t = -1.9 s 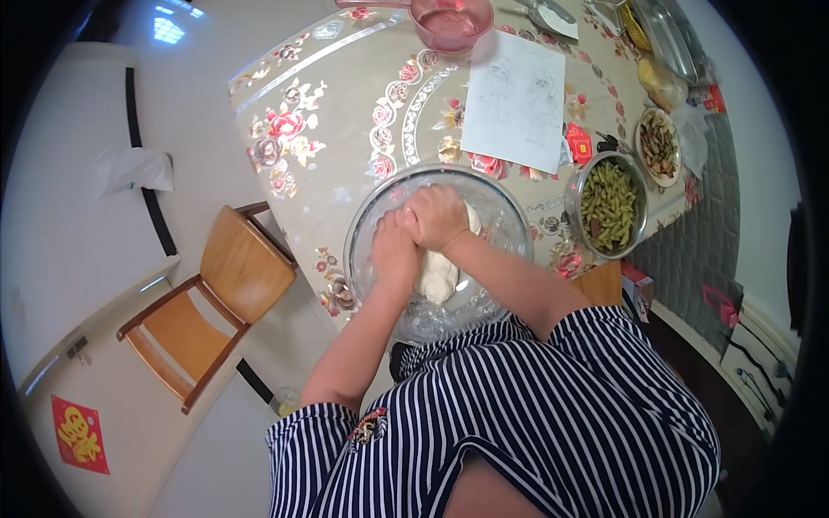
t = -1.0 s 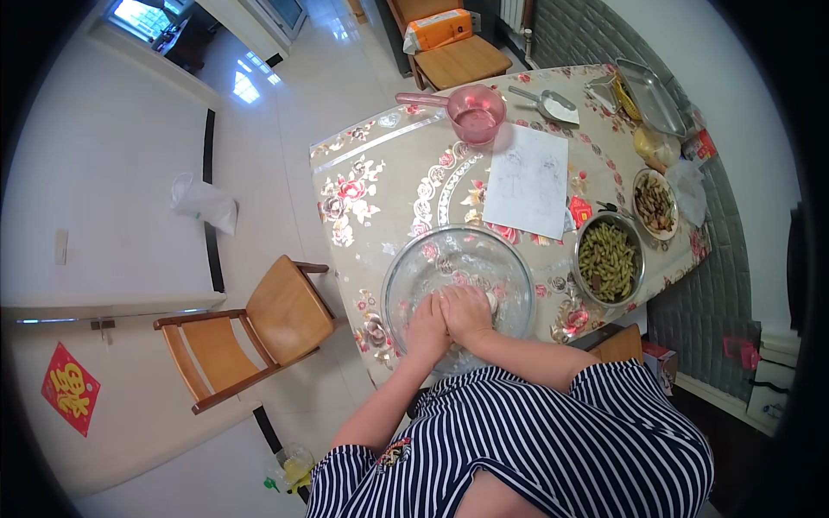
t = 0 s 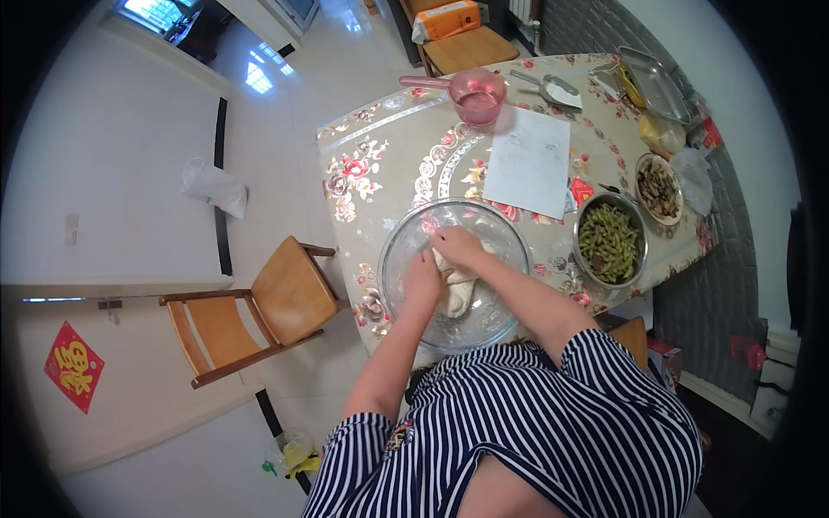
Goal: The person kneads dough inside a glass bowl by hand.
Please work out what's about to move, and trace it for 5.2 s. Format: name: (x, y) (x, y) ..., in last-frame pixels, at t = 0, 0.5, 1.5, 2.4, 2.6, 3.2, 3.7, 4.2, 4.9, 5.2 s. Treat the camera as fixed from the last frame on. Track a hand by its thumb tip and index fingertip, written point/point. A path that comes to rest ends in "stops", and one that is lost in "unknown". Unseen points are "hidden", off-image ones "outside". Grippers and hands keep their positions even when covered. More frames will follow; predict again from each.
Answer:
white dough: (455, 278) (460, 298) (461, 283) (469, 280) (469, 271) (476, 290) (480, 286) (469, 270) (482, 292) (481, 283)
left hand: (443, 272)/(431, 256) (453, 310)/(436, 280) (450, 283)/(435, 260) (448, 290)/(439, 278) (453, 279)/(435, 261) (468, 321)/(448, 297) (458, 312)/(446, 292) (460, 286)/(440, 275) (464, 326)/(447, 302) (455, 312)/(445, 296)
right hand: (436, 237)/(442, 240) (448, 287)/(452, 289) (438, 244)/(447, 252) (437, 262)/(445, 266) (433, 256)/(442, 263) (445, 247)/(450, 250) (445, 281)/(450, 284) (429, 252)/(439, 259) (443, 293)/(448, 289) (447, 279)/(449, 276)

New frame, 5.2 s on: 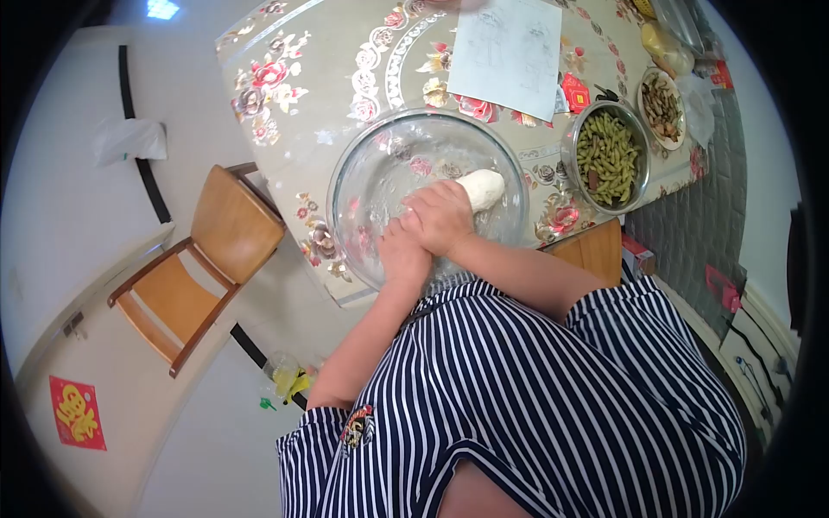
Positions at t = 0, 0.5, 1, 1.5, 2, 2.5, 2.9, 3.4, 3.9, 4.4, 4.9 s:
white dough: (456, 207) (443, 190) (459, 220) (449, 195) (436, 193) (435, 208) (430, 208) (426, 222) (436, 227) (425, 200) (428, 208)
left hand: (423, 238)/(409, 219) (424, 213)/(401, 212) (451, 270)/(425, 249) (433, 236)/(406, 219) (433, 218)/(401, 218) (343, 214)/(336, 194) (348, 214)/(330, 192) (389, 219)/(355, 185) (438, 228)/(412, 179) (400, 173)/(394, 163) (403, 178)/(391, 163)
right hand: (412, 208)/(414, 202) (380, 177)/(394, 182) (408, 225)/(411, 215) (403, 207)/(401, 196) (380, 178)/(397, 182) (392, 298)/(380, 264) (455, 174)/(475, 149) (438, 229)/(418, 219) (404, 190)/(406, 182) (392, 147)/(402, 153) (391, 142)/(399, 146)

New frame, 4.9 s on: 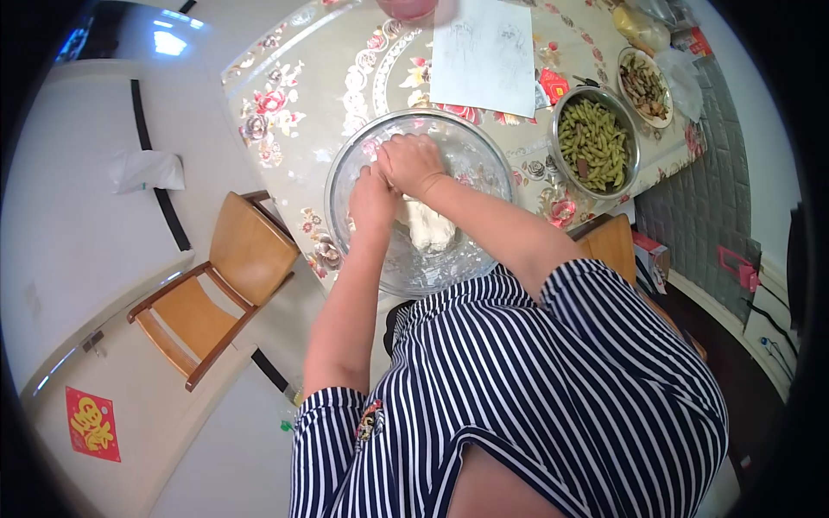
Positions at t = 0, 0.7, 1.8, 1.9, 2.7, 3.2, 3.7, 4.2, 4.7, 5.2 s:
white dough: (420, 211) (415, 224) (434, 217) (431, 226) (421, 204) (436, 215) (430, 231) (422, 209) (432, 218) (430, 239)
left hand: (396, 186)/(383, 173) (415, 232)/(394, 197) (416, 227)/(398, 194) (399, 212)/(392, 205) (406, 159)/(405, 174) (405, 173)/(407, 184) (409, 210)/(414, 204) (406, 171)/(402, 183) (395, 167)/(403, 185) (409, 217)/(413, 220)
right hand: (379, 152)/(388, 156) (406, 214)/(406, 193) (412, 156)/(423, 174) (414, 182)/(423, 204) (410, 163)/(419, 169) (413, 149)/(415, 160) (423, 208)/(420, 206) (407, 171)/(409, 169) (401, 158)/(408, 162) (419, 214)/(420, 211)

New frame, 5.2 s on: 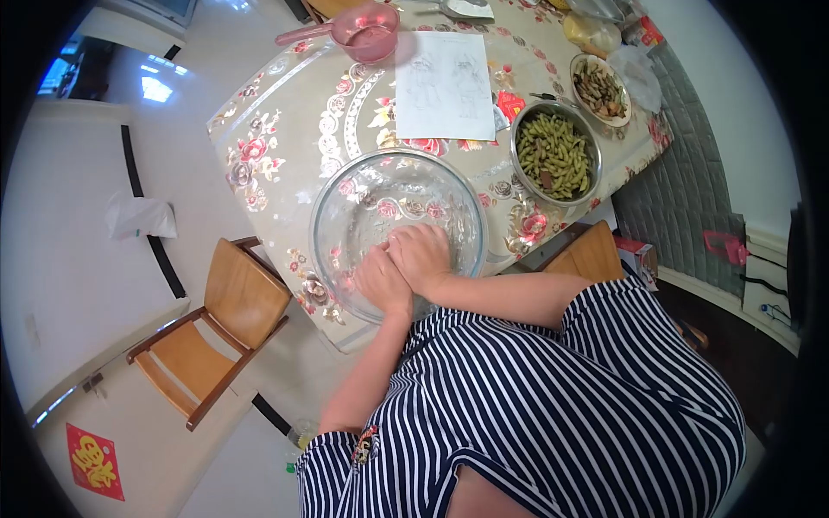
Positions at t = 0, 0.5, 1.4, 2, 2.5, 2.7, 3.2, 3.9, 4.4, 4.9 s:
white dough: (405, 265) (401, 250) (406, 259) (405, 249) (405, 244) (404, 248) (411, 270) (405, 245) (409, 256) (411, 257)
left hand: (385, 247)/(390, 250) (383, 213)/(380, 222) (379, 255)/(377, 255) (381, 220)/(378, 221) (367, 205)/(370, 223) (358, 212)/(365, 217) (385, 249)/(386, 246) (361, 218)/(375, 234) (352, 228)/(366, 233) (392, 234)/(392, 237)
right hand: (393, 243)/(394, 241) (381, 208)/(385, 209) (382, 239)/(394, 244) (379, 219)/(385, 221) (371, 209)/(380, 215) (371, 208)/(381, 217) (402, 250)/(407, 256) (372, 207)/(384, 214) (377, 213)/(383, 216) (398, 235)/(402, 241)

